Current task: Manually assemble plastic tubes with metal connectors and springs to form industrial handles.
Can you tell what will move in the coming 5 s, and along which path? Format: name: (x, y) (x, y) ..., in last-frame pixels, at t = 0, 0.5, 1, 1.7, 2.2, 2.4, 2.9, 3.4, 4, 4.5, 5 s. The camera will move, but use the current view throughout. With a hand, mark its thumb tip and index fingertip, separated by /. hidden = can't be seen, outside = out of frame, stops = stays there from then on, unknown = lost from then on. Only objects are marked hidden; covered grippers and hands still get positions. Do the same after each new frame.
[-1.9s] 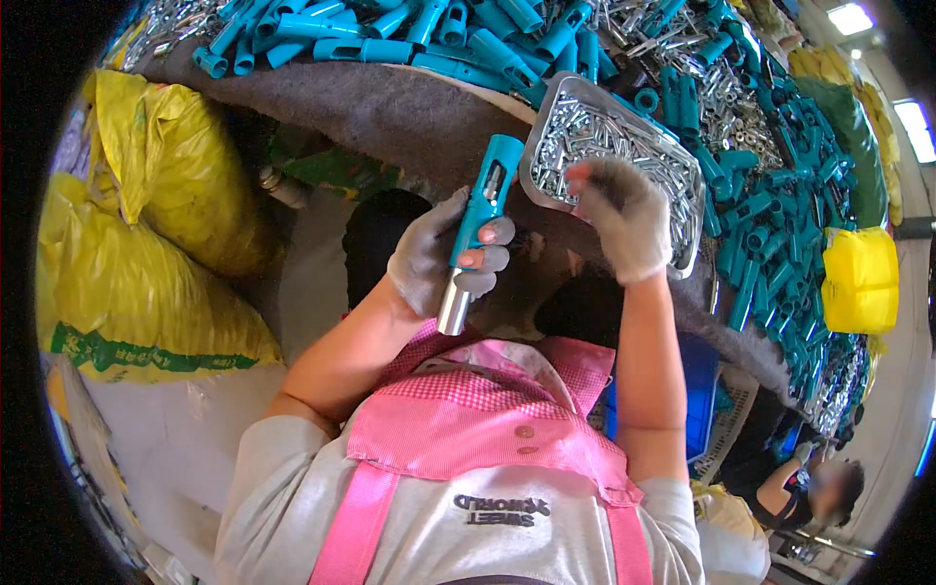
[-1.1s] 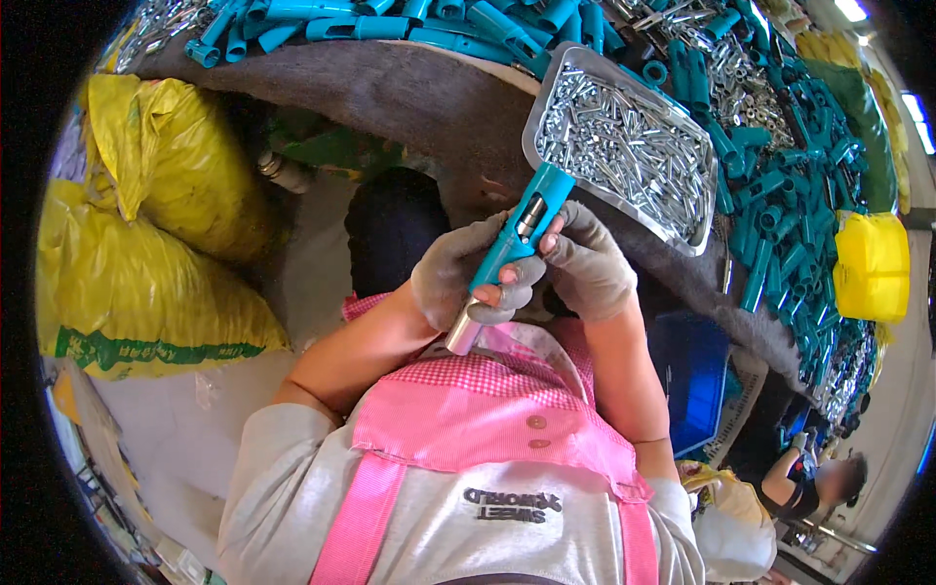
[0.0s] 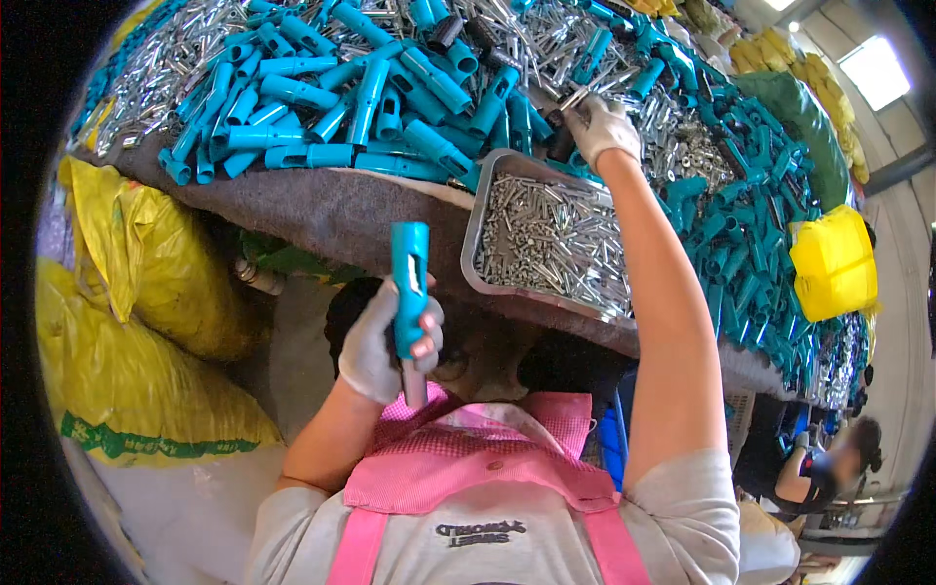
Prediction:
teal plastic tube with metal barrel: (409, 292) (480, 301) (501, 351) (506, 363) (524, 360) (518, 370) (513, 363) (505, 351) (492, 356) (532, 350) (546, 359)
black printed grip sleeve: (563, 140) (567, 273) (586, 345) (563, 360) (606, 368) (567, 373) (551, 354) (540, 336) (526, 338) (569, 340) (578, 349)
thin metal rod with spring: hidden hidden hidden hidden hidden hidden hidden hidden (654, 272) (620, 335) (608, 337)
left hand: (380, 278)/(423, 281) (473, 327)/(464, 291) (495, 370)/(499, 336) (520, 379)/(517, 344) (518, 378)/(523, 346) (518, 390)/(531, 353) (528, 377)/(532, 335) (536, 365)/(526, 322) (527, 369)/(516, 328) (560, 363)/(558, 325) (574, 369)/(574, 335)
right hand: (564, 113)/(581, 109) (601, 287)/(598, 239) (591, 367)/(599, 353) (564, 373)/(564, 329) (608, 383)/(611, 348) (579, 376)/(579, 349) (649, 294)/(662, 278) (664, 269)/(669, 267) (671, 262)/(680, 251) (633, 347)/(640, 330) (745, 216)/(766, 206)

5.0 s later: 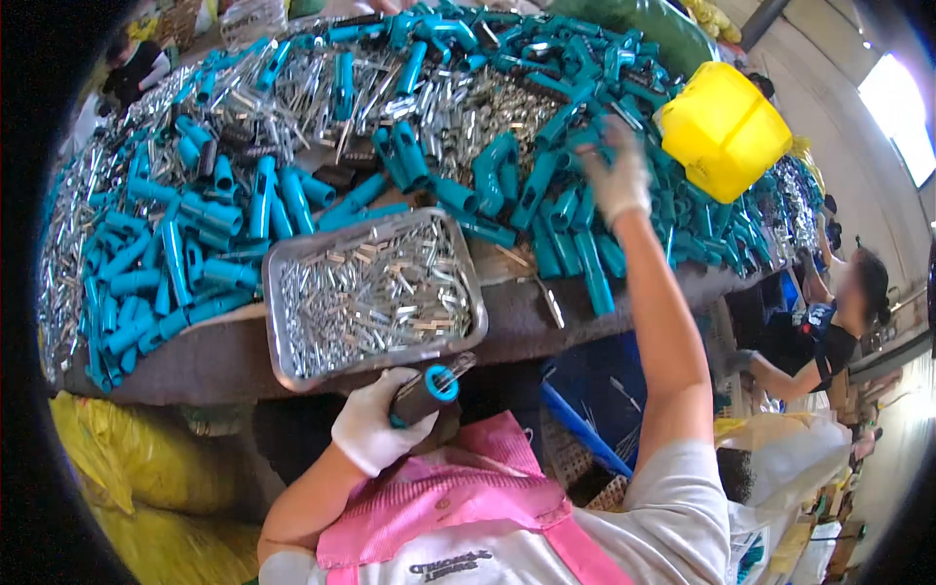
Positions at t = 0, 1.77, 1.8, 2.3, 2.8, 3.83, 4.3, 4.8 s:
teal plastic tube with metal barrel: (401, 415) (394, 509) (395, 507) (356, 496) (398, 510) (370, 486) (327, 455) (290, 432)
black printed grip sleeve: (421, 396) (420, 502) (421, 500) (405, 487) (424, 503) (399, 477) (350, 443) (346, 445)
teal pistol-grip handle: hidden (450, 460) (449, 458) (461, 470) (470, 490) (482, 440) (430, 418) (409, 459)
left hand: (434, 413)/(421, 380) (414, 535)/(427, 511) (416, 535)/(429, 513) (395, 507)/(379, 472) (415, 539)/(431, 521) (379, 482)/(365, 450) (359, 463)/(345, 433) (312, 427)/(319, 421)
right hand: (587, 147)/(611, 122) (457, 486)/(433, 493) (457, 487)/(433, 496) (466, 496)/(445, 472) (474, 485)/(445, 485) (437, 475)/(383, 424) (464, 511)/(397, 388) (400, 453)/(376, 444)

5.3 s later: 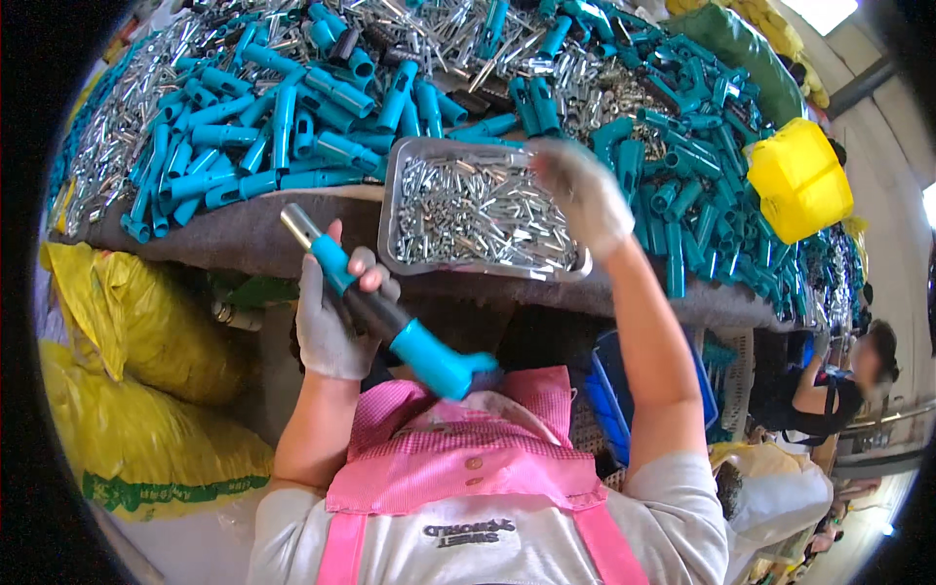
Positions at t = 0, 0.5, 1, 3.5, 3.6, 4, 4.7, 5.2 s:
teal plastic tube with metal barrel: (335, 266) (423, 333) (446, 369) (404, 368) (411, 369) (398, 366) (397, 362) (344, 343)
black printed grip sleeve: (374, 312) hidden hidden hidden hidden hidden hidden (393, 374)
teal pistol-grip handle: (446, 369) (392, 392) (364, 372) (275, 364) (274, 356) (273, 368) (341, 441) (447, 405)
short metal nozzle connector: hidden (578, 120) (520, 345) (473, 356) (488, 362) (479, 349) (475, 289) (257, 292)
left hand: (307, 255)/(338, 222) (426, 334)/(440, 310) (462, 378)/(478, 350) (417, 381)/(421, 351) (419, 381)/(423, 351) (417, 377)/(416, 347) (415, 374)/(425, 352) (323, 326)/(344, 314)
right hand: (541, 174)/(534, 155) (594, 119)/(590, 112) (556, 349)/(535, 342) (485, 365)/(474, 334) (488, 352)/(468, 344) (485, 364)/(469, 334) (474, 412)/(465, 300) (448, 424)/(438, 353)

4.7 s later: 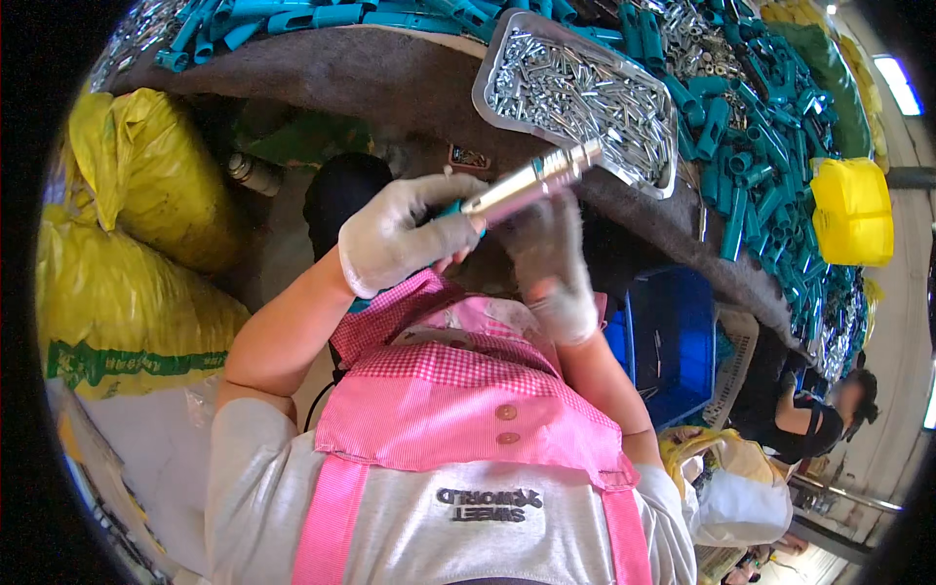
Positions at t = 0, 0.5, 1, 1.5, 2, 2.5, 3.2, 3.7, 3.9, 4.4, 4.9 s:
teal plastic tube with metal barrel: (456, 219) (391, 192) (479, 296) (466, 262) (473, 256) (481, 249) (464, 477) hidden hidden hidden hidden
black printed grip sleeve: hidden (438, 240) hidden hidden hidden hidden (445, 489) hidden hidden hidden hidden
teal pistol-grip handle: (360, 303) (491, 288) (498, 316) (495, 303) (491, 287) (486, 268) (417, 514) hidden hidden hidden hidden
short metal nozzle connector: (570, 161) (305, 114) hidden hidden hidden hidden (502, 455) hidden hidden hidden hidden
left hand: (477, 235)/(489, 218) (373, 167)/(399, 161) (471, 278)/(478, 287) (463, 245)/(466, 256) (487, 247)/(476, 251) (488, 233)/(492, 249) (567, 383)/(576, 375) (566, 366)/(578, 361) (558, 365)/(571, 367) (523, 111)/(534, 68) (497, 28)/(507, 13)
right hand: (546, 290)/(549, 174) (481, 313)/(495, 229) (495, 324)/(507, 296) (479, 278)/(485, 270) (480, 291)/(482, 294) (494, 298)/(502, 281) (425, 513)/(418, 509) (405, 441)/(398, 440) (449, 439)/(444, 438) (630, 389)/(626, 377) outside

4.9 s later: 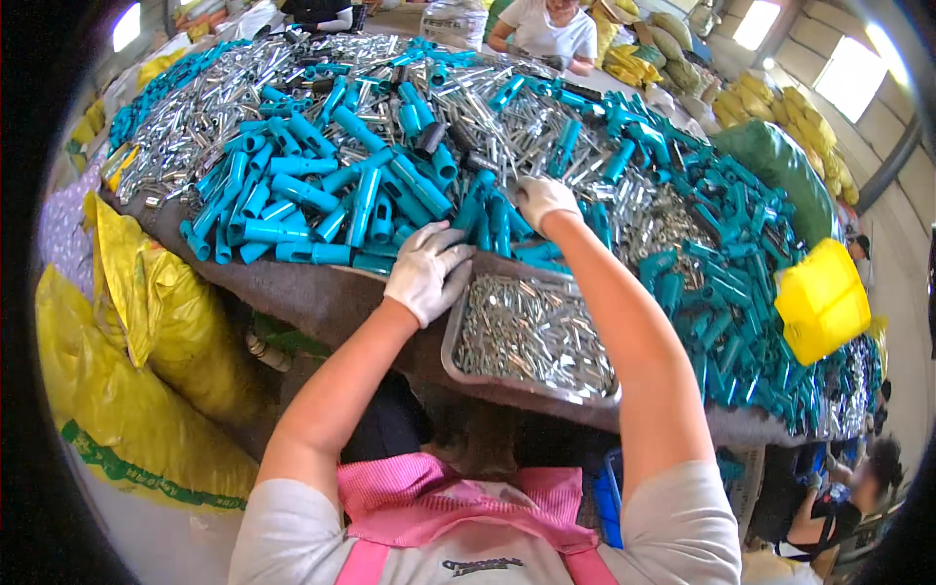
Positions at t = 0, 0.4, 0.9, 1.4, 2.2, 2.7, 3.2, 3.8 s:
slotted metal barrel: hidden hidden (468, 197) (426, 229) (531, 419) (550, 458) (520, 457) (527, 465)
left hand: (466, 267)/(473, 250) (465, 255)/(469, 243) (477, 201)/(453, 173) (402, 208)/(410, 211) (529, 410)/(554, 403) (553, 453)/(559, 443) (520, 450)/(526, 446) (527, 460)/(533, 454)
right hand: (521, 198)/(524, 195) (534, 222)/(531, 208) (548, 193)/(551, 172) (567, 205)/(554, 185) (579, 394)/(555, 372) (626, 450)/(628, 441) (620, 530)/(622, 527) (631, 544)/(628, 545)

